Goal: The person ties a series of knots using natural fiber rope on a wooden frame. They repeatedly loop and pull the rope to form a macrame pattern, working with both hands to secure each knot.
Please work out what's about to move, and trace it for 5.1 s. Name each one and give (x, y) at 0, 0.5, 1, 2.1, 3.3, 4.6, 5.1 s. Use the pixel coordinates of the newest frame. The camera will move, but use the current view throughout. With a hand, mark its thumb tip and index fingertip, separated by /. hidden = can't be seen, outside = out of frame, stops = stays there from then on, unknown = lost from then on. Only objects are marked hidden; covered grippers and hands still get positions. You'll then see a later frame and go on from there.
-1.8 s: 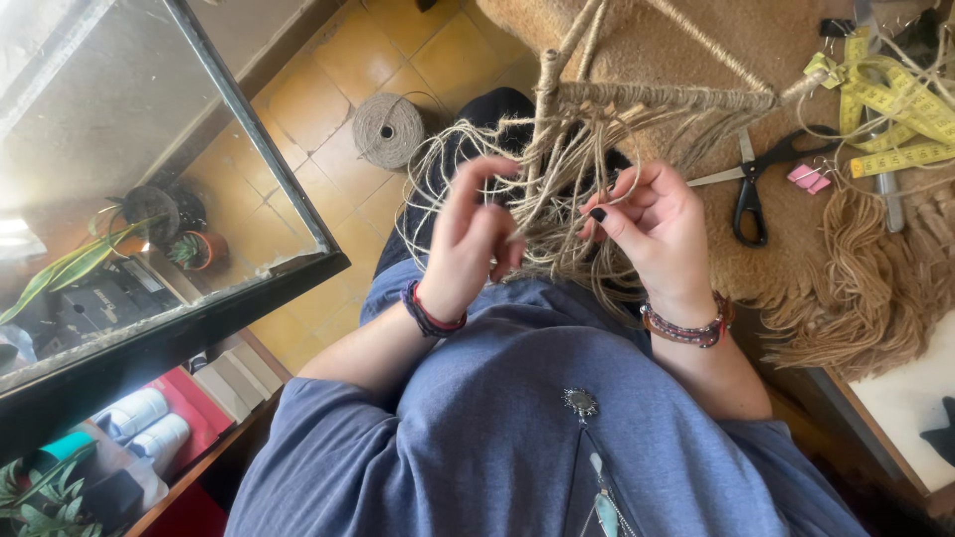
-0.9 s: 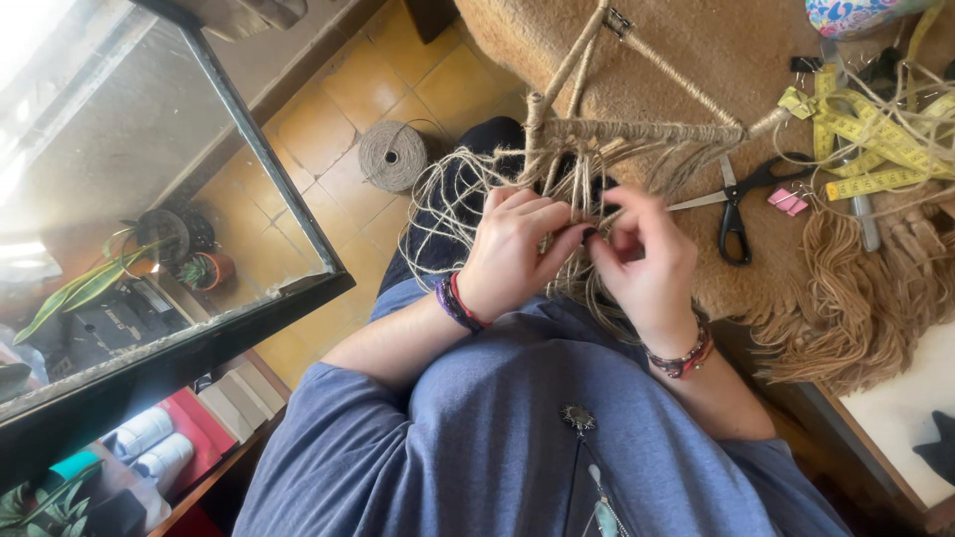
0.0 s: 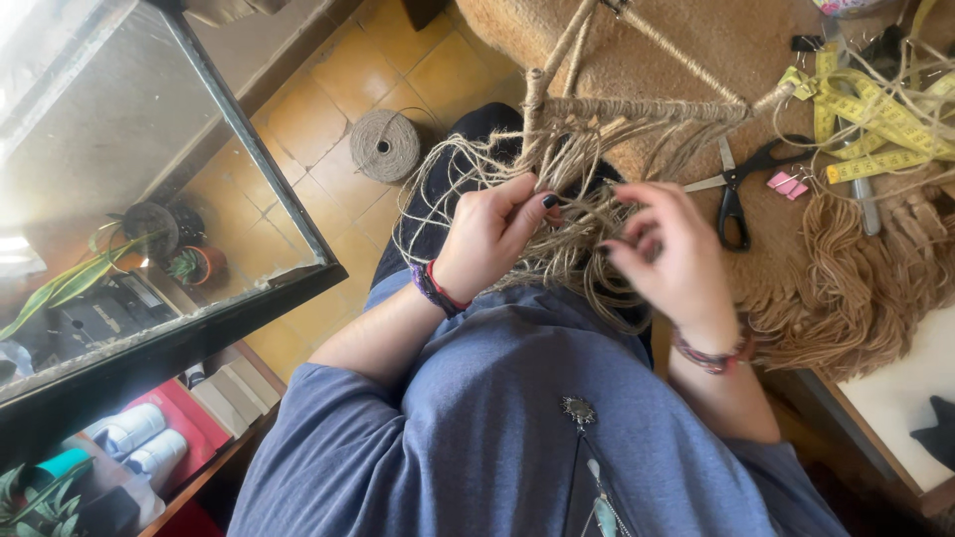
twine-wrapped wooden frame: (627, 110) (627, 110) (627, 110) (606, 111) (599, 110) (616, 113) (607, 116)
bunch of jute rope strands: (570, 224) (569, 224) (569, 221) (567, 228) (532, 219) (546, 220) (536, 206)
left hand: (549, 197)/(546, 219) (551, 195)/(548, 216) (557, 199)/(558, 222) (552, 198)/(548, 216) (505, 208)/(511, 199) (504, 192)/(466, 113) (562, 271)/(565, 256)
right hand: (609, 240)/(622, 190) (585, 251)/(591, 214) (596, 229)/(585, 211) (601, 274)/(608, 283) (519, 263)/(526, 268) (727, 130)/(694, 148) (547, 228)/(537, 201)

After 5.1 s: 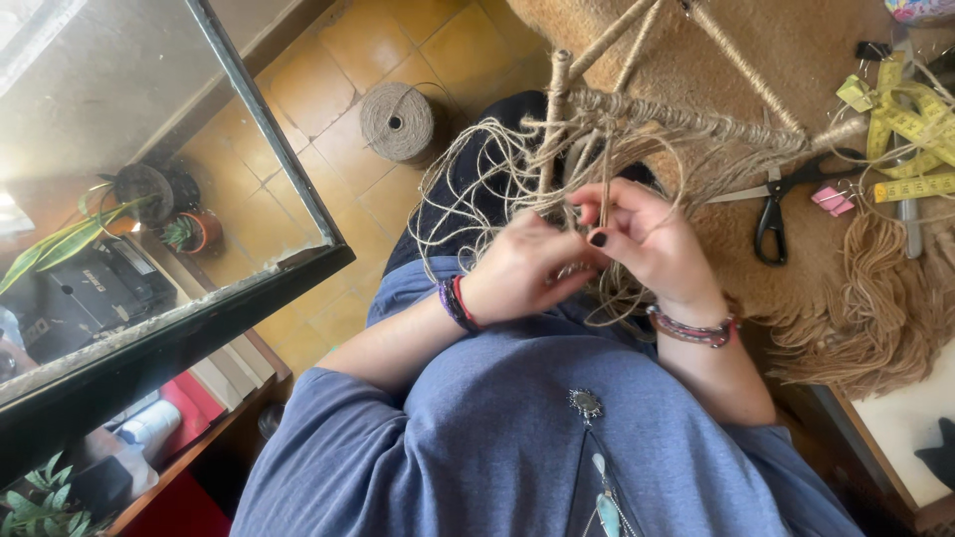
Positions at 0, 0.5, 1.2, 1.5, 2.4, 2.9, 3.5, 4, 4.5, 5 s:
twine-wrapped wooden frame: (664, 116) (684, 118) (683, 114) (688, 119) (667, 112) (684, 113) stops
bunch of jute rope strands: (575, 206) (557, 221) (566, 211) (596, 218) (572, 216) (597, 202) (601, 208) (604, 216) (611, 224) (608, 225)
left hand: (595, 276)/(601, 261) (589, 154)/(583, 100) (599, 150)/(604, 109) (610, 205)/(600, 138) (540, 180)/(580, 144) (596, 236)/(632, 202) (597, 224)/(600, 145) (629, 182)/(628, 176) (631, 191)/(623, 193) (616, 180)/(613, 188)
right hand: (588, 232)/(576, 200) (581, 207)/(559, 223) (544, 240)/(528, 236) (521, 266)/(522, 252) (616, 174)/(614, 176) (588, 289)/(600, 284) (644, 145)/(647, 124) (622, 206)/(622, 199) (651, 176)/(640, 173) (651, 176)/(640, 190)

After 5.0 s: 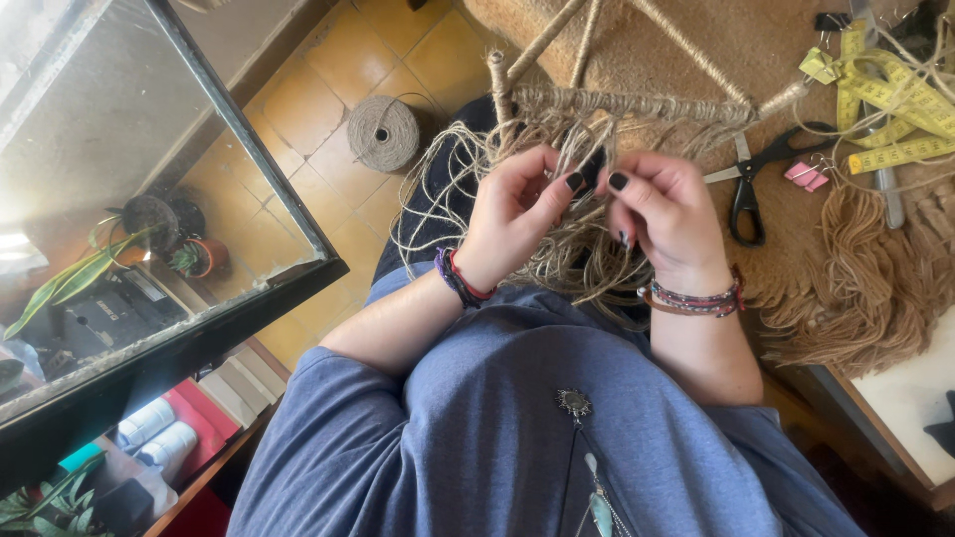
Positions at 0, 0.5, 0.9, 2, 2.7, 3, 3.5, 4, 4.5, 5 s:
bunch of jute rope strands: (575, 221) (575, 223) (580, 222) (556, 201) (568, 223) (569, 221) (568, 223) (573, 219) (566, 205) (560, 210)
left hand: (576, 176)/(575, 184) (580, 190)/(575, 193) (588, 196)/(571, 203) (582, 212)/(588, 270) (578, 177)/(582, 171) (566, 192)/(578, 191) (579, 197)/(586, 190) (552, 198)/(571, 244) (546, 212)/(582, 226) (531, 214)/(575, 226)
right hand: (613, 169)/(605, 184) (609, 188)/(602, 194) (628, 179)/(619, 195) (573, 192)/(557, 197) (577, 188)/(582, 211) (593, 196)/(598, 212) (592, 213)/(587, 216) (665, 238)/(651, 258) (585, 259)/(576, 274) (600, 282)/(575, 306)

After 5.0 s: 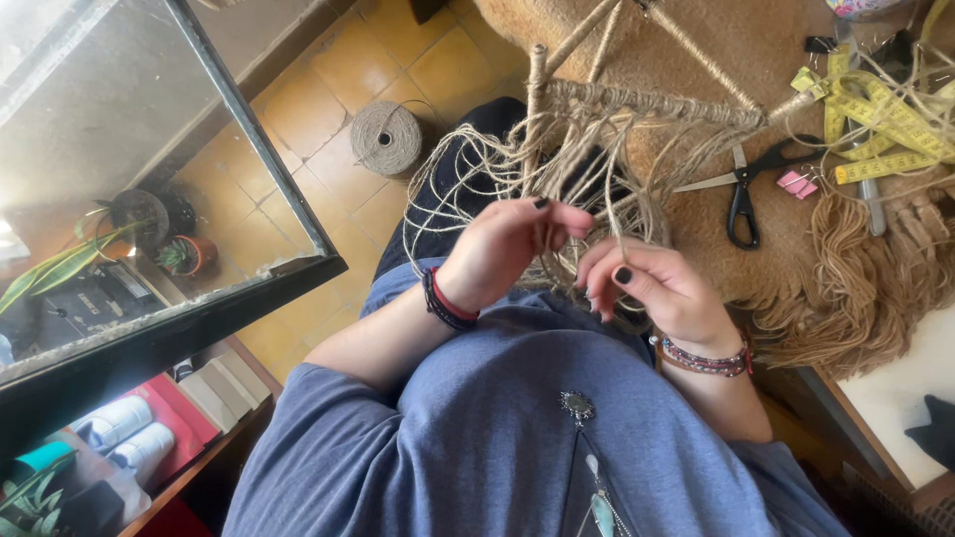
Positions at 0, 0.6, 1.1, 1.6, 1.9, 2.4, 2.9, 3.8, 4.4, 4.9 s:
bunch of jute rope strands: (575, 201) (577, 214) (575, 214) (580, 232) (598, 236) (577, 208) (587, 225) (575, 185) (584, 200) (581, 200)
left hand: (547, 205)/(587, 218) (543, 196)/(569, 229) (530, 187)/(560, 214) (523, 179)/(553, 200) (491, 149)/(525, 165) (526, 214)/(555, 228) (557, 228)/(578, 259) (594, 216)/(629, 197) (591, 196)/(614, 203) (574, 214)/(584, 220)
right hand: (612, 270)/(586, 295) (608, 258)/(599, 232) (591, 277)/(585, 261) (623, 333)/(610, 286) (704, 347)/(703, 322) (540, 315)/(544, 273) (642, 280)/(636, 258) (621, 246)/(594, 256) (624, 262)/(604, 270) (604, 203)/(594, 192)

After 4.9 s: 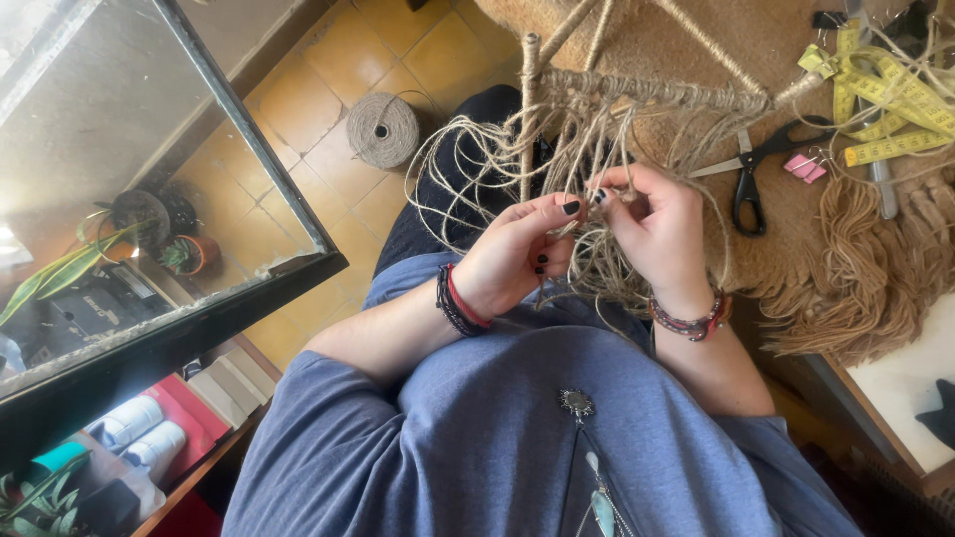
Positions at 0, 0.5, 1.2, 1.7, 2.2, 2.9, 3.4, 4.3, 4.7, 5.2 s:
bunch of jute rope strands: (579, 194) (579, 203) (572, 210) (583, 211) (567, 217) (588, 191) (587, 198) stops
left hand: (572, 209)/(582, 215) (586, 207)/(583, 199) (298, 150)/(300, 205) (575, 201)/(577, 181) (487, 251)/(488, 232) (582, 236)/(571, 230) (575, 216)/(555, 155) (551, 203)/(515, 139) (534, 193)/(510, 133) (528, 192)/(511, 141)
right hand: (603, 196)/(593, 185) (600, 207)/(592, 198) (641, 171)/(632, 164) (622, 194)/(616, 184) (622, 193)/(616, 185) (581, 245)/(576, 233) (717, 164)/(689, 171) (797, 129)/(768, 151) (783, 135)/(771, 147) (758, 153)/(744, 177)

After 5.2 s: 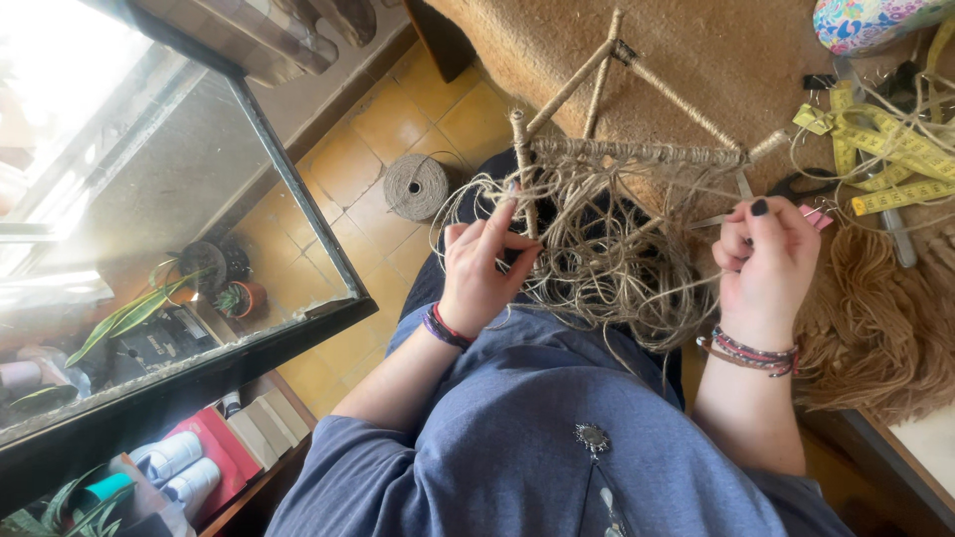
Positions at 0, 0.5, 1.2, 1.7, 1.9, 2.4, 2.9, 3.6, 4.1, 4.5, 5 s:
left hand: (536, 243)/(516, 199) (519, 230)/(508, 187) (586, 286)/(585, 287) (576, 295)/(589, 271) (573, 265)/(552, 269) (601, 254)/(582, 257) (533, 219)/(539, 241) (558, 233)/(556, 246) (574, 243)/(571, 258) (557, 235)/(565, 253) (582, 249)/(578, 260)
right hand: (752, 205)/(741, 228) (770, 175)/(762, 196) (592, 261)/(597, 256) (597, 259)/(608, 245) (615, 255)/(616, 246) (600, 255)/(618, 229) (753, 315)/(747, 348) (625, 308)/(628, 314) (625, 267)/(617, 279) (648, 306)/(632, 306) (599, 268)/(589, 251)

